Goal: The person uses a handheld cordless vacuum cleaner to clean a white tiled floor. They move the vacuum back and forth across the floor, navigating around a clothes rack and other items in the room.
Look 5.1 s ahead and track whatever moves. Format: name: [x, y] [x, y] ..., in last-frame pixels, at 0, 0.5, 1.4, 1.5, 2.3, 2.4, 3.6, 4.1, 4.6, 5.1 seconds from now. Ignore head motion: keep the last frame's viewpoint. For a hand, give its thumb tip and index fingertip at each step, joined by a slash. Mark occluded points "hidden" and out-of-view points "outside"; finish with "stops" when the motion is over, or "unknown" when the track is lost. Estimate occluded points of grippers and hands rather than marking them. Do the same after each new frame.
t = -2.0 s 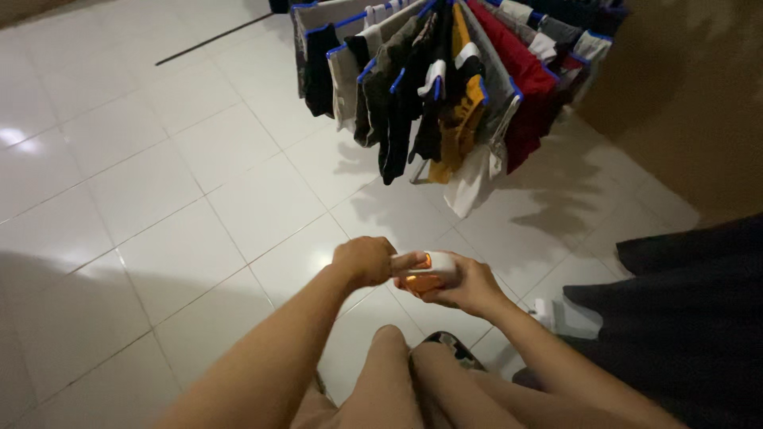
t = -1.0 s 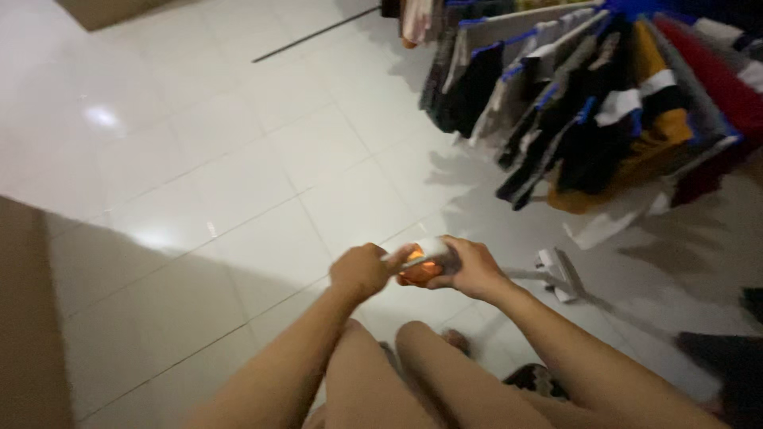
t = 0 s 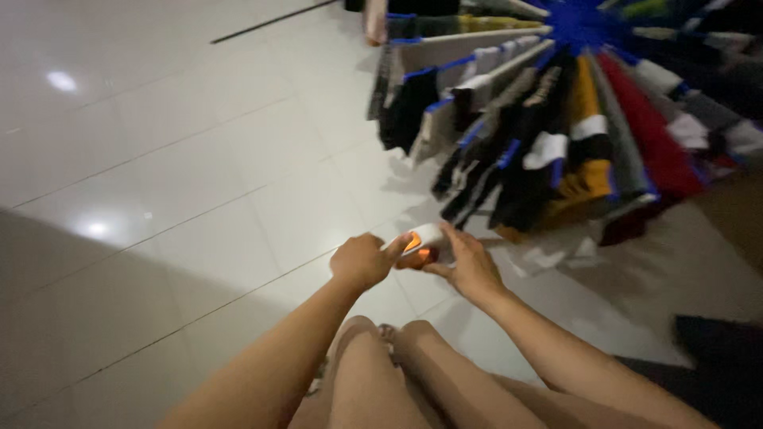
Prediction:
white and copper cordless stick vacuum: [421, 248] [468, 221] [378, 217] [362, 207] [444, 214] [446, 217] [187, 247] [216, 224] [220, 241] [76, 255]
left hand: [412, 237]/[385, 265] [461, 217]/[437, 242] [323, 189]/[318, 204] [309, 178]/[305, 192] [312, 100]/[308, 115] [324, 99]/[320, 114] [248, 126]/[241, 133] [213, 122]/[206, 128] [202, 130]/[194, 139] [171, 162]/[164, 168]
right hand: [426, 268]/[445, 223] [475, 226]/[441, 242] [389, 206]/[370, 216] [373, 197]/[358, 208] [458, 202]/[450, 231] [453, 209]/[446, 233] [148, 262]/[146, 272] [186, 225]/[189, 241] [201, 244]/[194, 265] [64, 247]/[66, 258]

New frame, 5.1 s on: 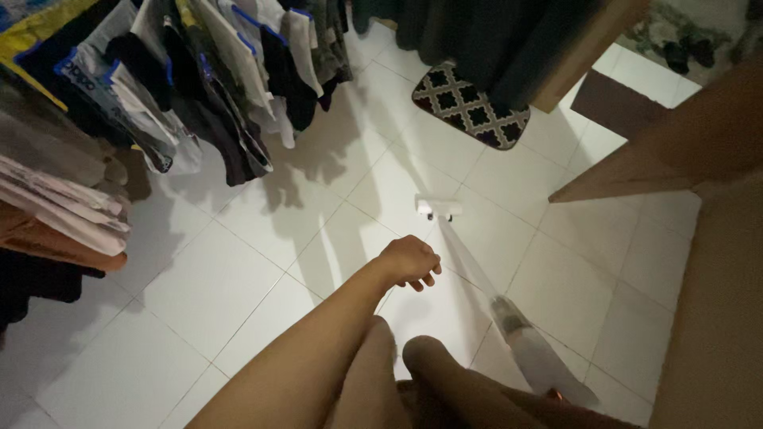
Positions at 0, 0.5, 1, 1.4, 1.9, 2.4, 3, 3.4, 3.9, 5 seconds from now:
white and copper cordless stick vacuum: [534, 355] [489, 228] [454, 360] outside [449, 407] outside [449, 394] [443, 356] outside [512, 417]
left hand: [433, 258]/[436, 272] [409, 294]/[413, 306] [381, 373]/[383, 381] [384, 426]/outside outside outside outside outside outside outside
right hand: [538, 357]/[537, 376] [509, 217]/[502, 240] [485, 383]/[477, 394] outside outside outside [489, 416]/[471, 427] [467, 356]/[463, 378] outside outside

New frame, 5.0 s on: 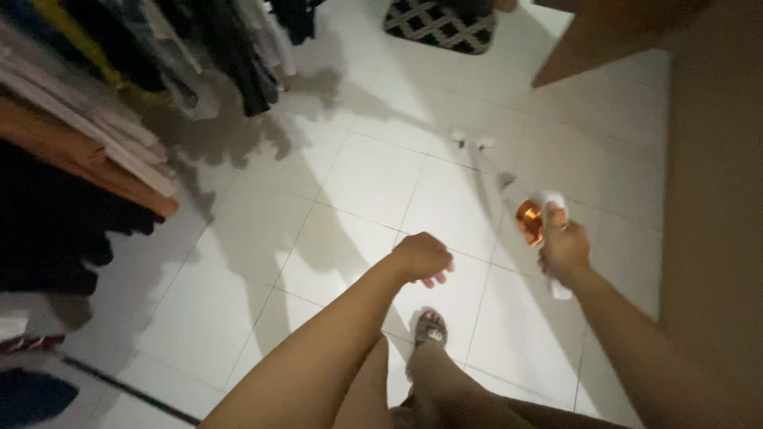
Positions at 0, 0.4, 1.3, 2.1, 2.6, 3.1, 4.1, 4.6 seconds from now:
white and copper cordless stick vacuum: [525, 207] [527, 140] [550, 323] [571, 266] [592, 172] [625, 198] [662, 322] [651, 198]
left hand: [448, 262]/[450, 270] [466, 232]/[470, 245] [494, 254]/[498, 265] [500, 255]/[503, 268] [537, 245]/[540, 258] [532, 257]/[536, 271] [588, 286]/[586, 299] [572, 267]/[570, 281]
right hand: [552, 203]/[545, 231] [549, 120]/[547, 147] [587, 373]/[586, 388] [605, 287]/[593, 315] [625, 157]/[620, 186] [665, 190]/[655, 217] [713, 362]/[699, 387] [688, 187]/[676, 216]

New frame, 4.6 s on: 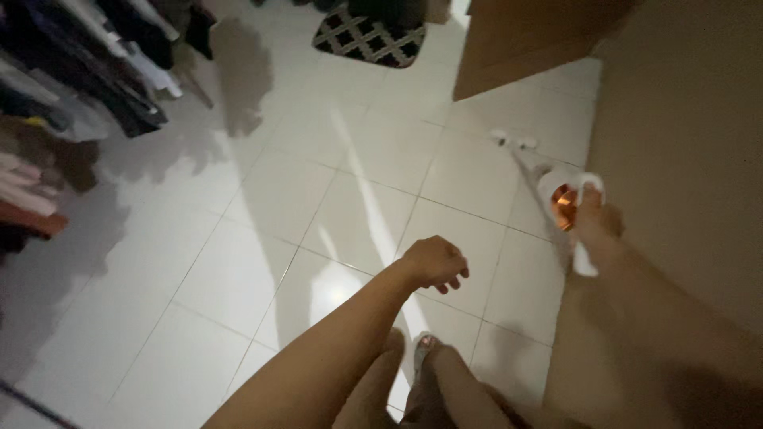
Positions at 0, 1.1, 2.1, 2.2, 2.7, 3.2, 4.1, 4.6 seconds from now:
white and copper cordless stick vacuum: [559, 197] [456, 271] [286, 245] [264, 220] [182, 179] [223, 213] [235, 240] [368, 313]
left hand: [462, 262]/[464, 276] [399, 285]/[409, 291] [256, 319]/[272, 319] [240, 310]/[257, 310] [207, 256]/[225, 256] [216, 241]/[230, 242] [228, 319]/[239, 318] [294, 395]/[309, 390]
right hand: [588, 186]/[582, 216] [490, 268]/[485, 310] [311, 226]/[334, 256] [278, 197]/[307, 227] [179, 156]/[215, 181] [244, 188]/[281, 213] [245, 209]/[279, 236] [404, 288]/[435, 314]

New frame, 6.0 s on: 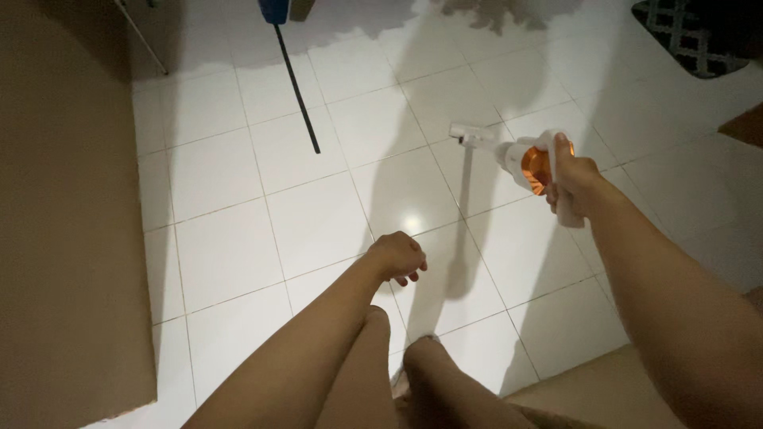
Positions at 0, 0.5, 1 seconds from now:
white and copper cordless stick vacuum: [525, 163] [516, 256] [496, 216]
left hand: [420, 258]/[424, 269] [397, 261]/[400, 273] [395, 245]/[398, 257]
right hand: [559, 133]/[544, 174] [573, 256]/[540, 298] [521, 208]/[499, 245]

